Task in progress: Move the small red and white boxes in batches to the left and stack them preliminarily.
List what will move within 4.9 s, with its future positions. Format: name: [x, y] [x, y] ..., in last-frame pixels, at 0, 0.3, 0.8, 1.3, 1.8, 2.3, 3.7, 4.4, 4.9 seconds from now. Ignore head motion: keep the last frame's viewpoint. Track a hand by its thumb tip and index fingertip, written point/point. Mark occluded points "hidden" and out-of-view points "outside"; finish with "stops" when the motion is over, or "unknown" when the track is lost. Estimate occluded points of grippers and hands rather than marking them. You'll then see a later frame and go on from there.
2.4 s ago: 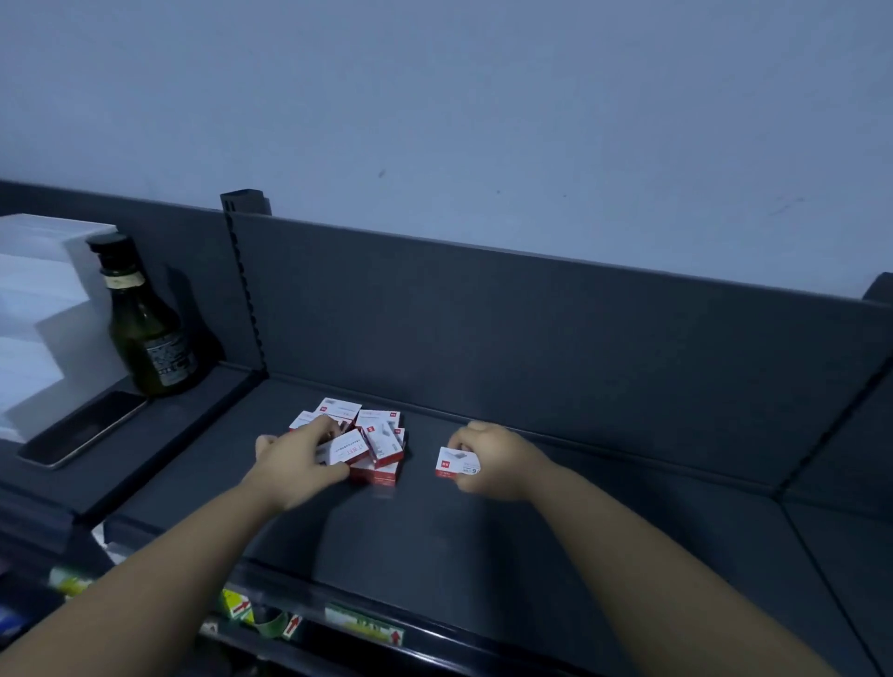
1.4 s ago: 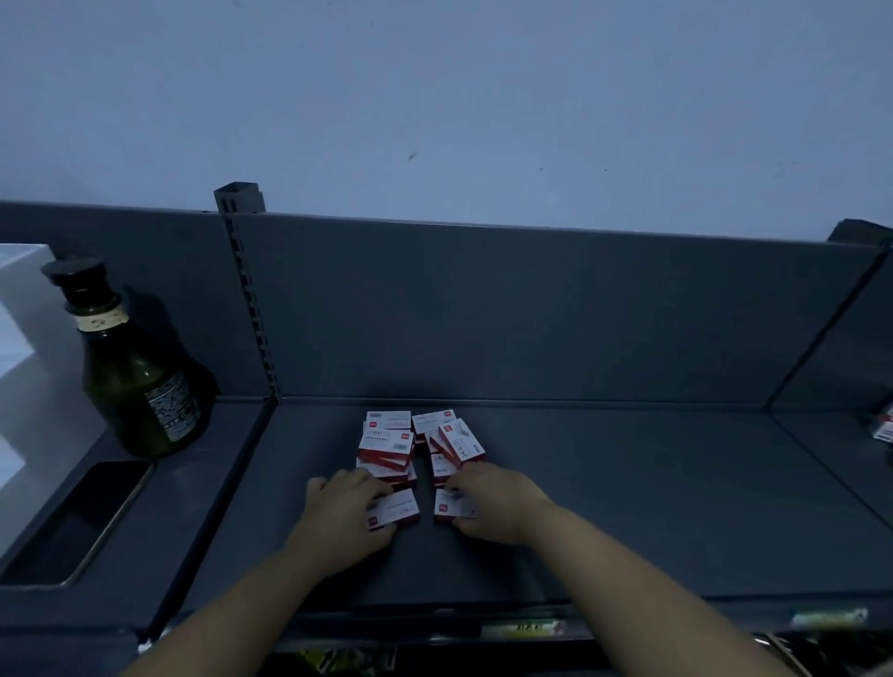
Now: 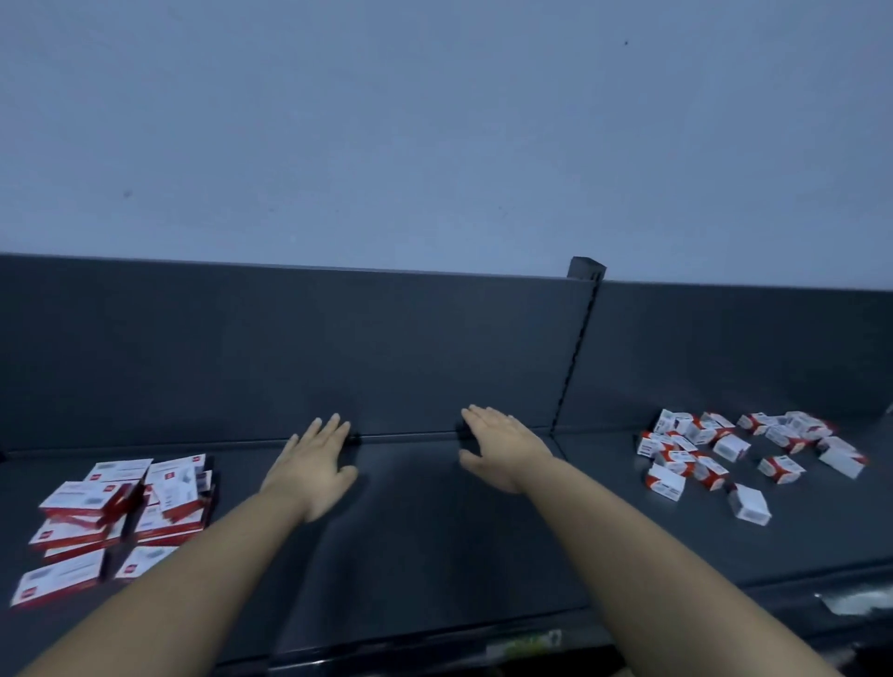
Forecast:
pair of small red and white boxes: [698, 463] [698, 463] [698, 463] [698, 463] [698, 463] [698, 463] [697, 456] [686, 451] [680, 448]
left hand: [348, 462]/[345, 415] [388, 446]/[383, 401] [435, 431]/[433, 387] [519, 436]/[511, 400] [627, 464]/[610, 425] [654, 450]/[639, 413] [681, 468]/[661, 434] [682, 464]/[678, 443] [661, 463]/[657, 448]
right hand: [461, 448]/[466, 403] [494, 444]/[499, 403] [528, 442]/[534, 403] [607, 445]/[602, 410] [711, 460]/[698, 432] [743, 453]/[734, 424] [713, 470]/[704, 449] [709, 454]/[707, 446] [697, 440]/[698, 444]

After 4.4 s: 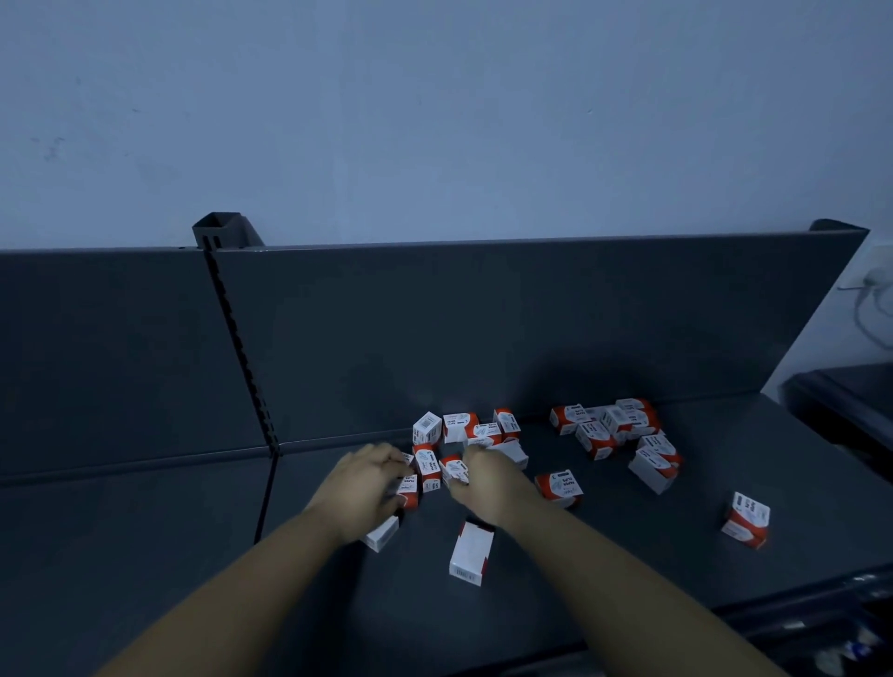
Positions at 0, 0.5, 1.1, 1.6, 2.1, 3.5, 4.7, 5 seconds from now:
pair of small red and white boxes: [405, 479] [377, 470] [380, 467] [384, 469] [370, 464] [105, 572] outside outside
pair of small red and white boxes: [440, 469] [434, 465] [428, 468] [430, 473] [422, 469] [203, 545] outside outside
left hand: [407, 494]/[418, 462] [374, 495]/[378, 473] [380, 488]/[386, 429] [391, 491]/[388, 453] [381, 483]/[377, 440] [128, 592]/[117, 540] outside outside
right hand: [454, 476]/[466, 461] [442, 457]/[458, 458] [429, 483]/[446, 437] [428, 493]/[434, 448] [424, 492]/[430, 475] [198, 574]/[214, 515] outside/[5, 587] outside/[51, 532]

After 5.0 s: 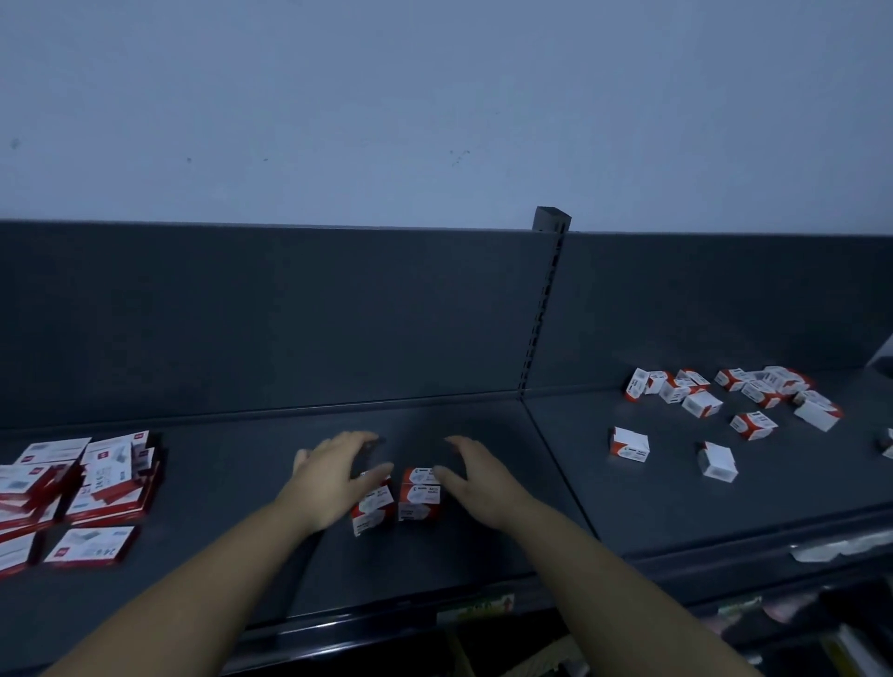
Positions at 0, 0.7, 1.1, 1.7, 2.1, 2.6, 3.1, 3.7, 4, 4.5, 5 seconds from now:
pair of small red and white boxes: [754, 426] [754, 426] [754, 426] [754, 426] [754, 426] [751, 424] [744, 416] [736, 414] [736, 415] [725, 410] [708, 408]
left hand: [392, 463]/[379, 432] [447, 405]/[439, 359] [566, 412]/[548, 368] [648, 420]/[634, 381] [675, 415]/[667, 377] [695, 397]/[685, 363] [706, 406]/[697, 375] [709, 419]/[693, 384] [701, 408]/[690, 386] [715, 409]/[708, 405] [688, 398]/[708, 400]
right hand: [433, 467]/[448, 431] [548, 410]/[555, 380] [661, 414]/[660, 389] [728, 423]/[721, 404] [749, 425]/[746, 394] [761, 432]/[743, 390] [757, 430]/[754, 407] [747, 424]/[744, 401] [748, 425]/[742, 403] [748, 420]/[732, 399] [734, 417]/[716, 399]

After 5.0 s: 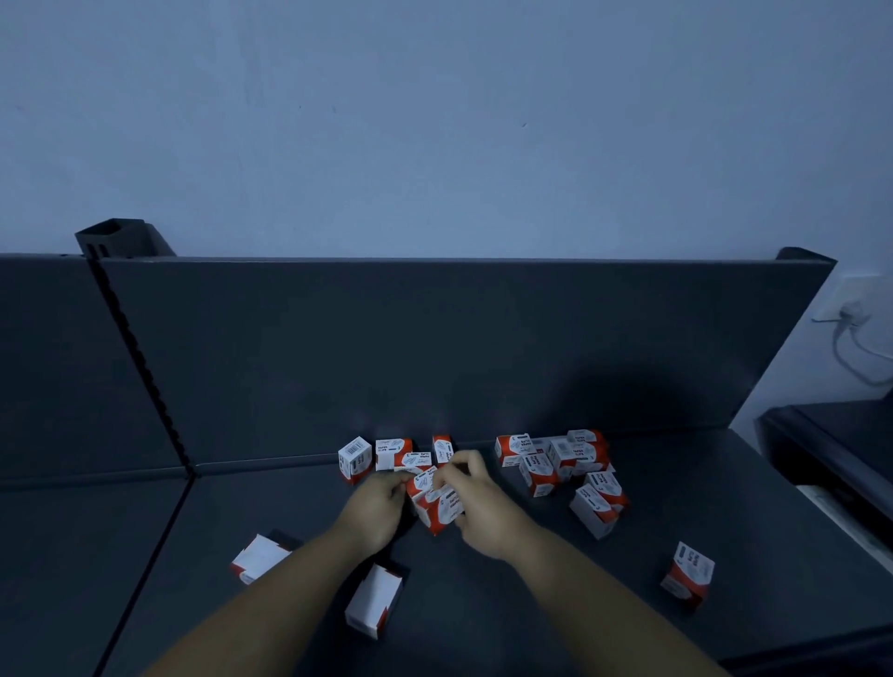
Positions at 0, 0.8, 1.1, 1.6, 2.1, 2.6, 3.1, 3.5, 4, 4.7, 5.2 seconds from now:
pair of small red and white boxes: [435, 500] [432, 509] [397, 502] [355, 516] [371, 509] [293, 504] [36, 561] outside outside outside outside
pair of small red and white boxes: [431, 454] [431, 454] [432, 461] [413, 469] [425, 481] [365, 487] [153, 528] outside outside outside hidden
left hand: [401, 486]/[430, 489] [427, 538]/[427, 483] [401, 529]/[388, 482] [361, 546]/[348, 498] [373, 541]/[362, 490] [307, 513]/[280, 485] [66, 571]/[45, 527] outside outside outside [76, 532]/[105, 468]
right hand: [465, 515]/[437, 489] [451, 530]/[433, 475] [450, 478]/[446, 438] [413, 483]/[415, 457] [426, 509]/[432, 457] [364, 515]/[367, 470] [132, 561]/[157, 507] outside/[4, 574] outside outside/[33, 520] [183, 560]/[227, 484]

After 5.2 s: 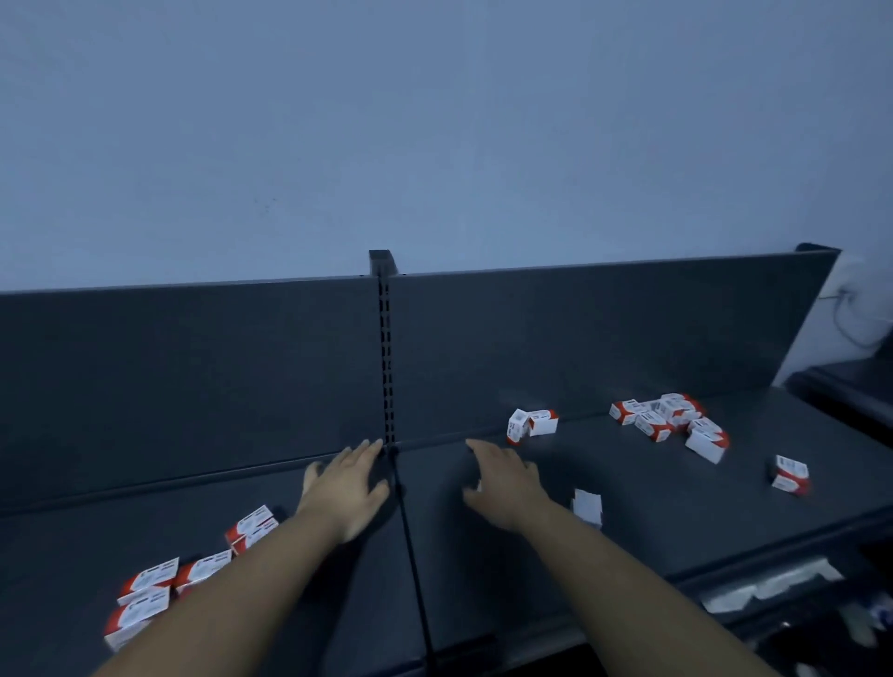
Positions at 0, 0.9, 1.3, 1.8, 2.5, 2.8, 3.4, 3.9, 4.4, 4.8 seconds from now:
pair of small red and white boxes: hidden hidden hidden [688, 432] [691, 436] [691, 439] [692, 444] [680, 448] stops
pair of small red and white boxes: hidden hidden hidden [711, 418] [711, 418] [711, 418] [711, 418] [714, 429] [713, 429] [726, 429]
left hand: [384, 474]/[379, 433] [575, 430]/[562, 401] [629, 434]/[610, 402] [663, 440]/[674, 416] [670, 429]/[669, 411] [678, 445]/[668, 422] [682, 459]/[694, 430] [685, 461]/[673, 423] stops
right hand: [465, 486]/[469, 436] [633, 440]/[626, 405] [680, 438]/[667, 418] [709, 438]/[707, 426] [715, 441]/[706, 425] [713, 440]/[704, 424] [709, 444]/[692, 426] [740, 434]/[723, 419] [756, 472]/[758, 437] [742, 430]/[753, 421]

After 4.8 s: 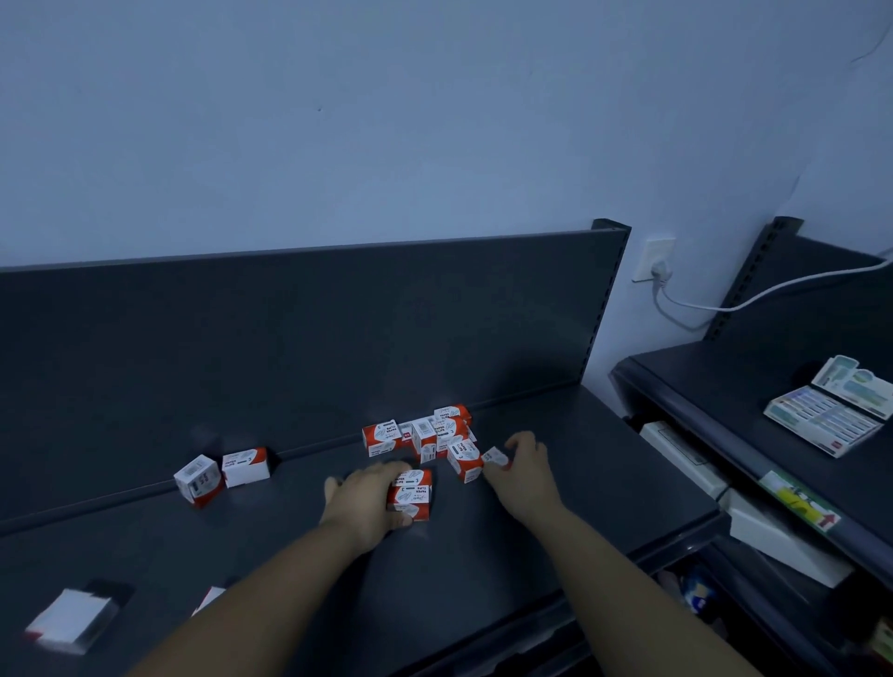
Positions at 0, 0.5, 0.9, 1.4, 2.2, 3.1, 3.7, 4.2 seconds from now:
pair of small red and white boxes: [410, 494] [410, 494] [407, 493] [344, 453] outside outside outside outside
pair of small red and white boxes: [477, 459] [462, 446] [463, 451] [391, 442] [18, 513] outside outside outside
left hand: [409, 510]/[412, 461] [410, 515]/[410, 471] [408, 514]/[406, 472] [356, 489]/[342, 443] outside outside outside outside
right hand: [488, 463]/[506, 449] [456, 463]/[465, 437] [457, 468]/[466, 433] [387, 467]/[389, 427] [1, 546]/outside outside outside outside

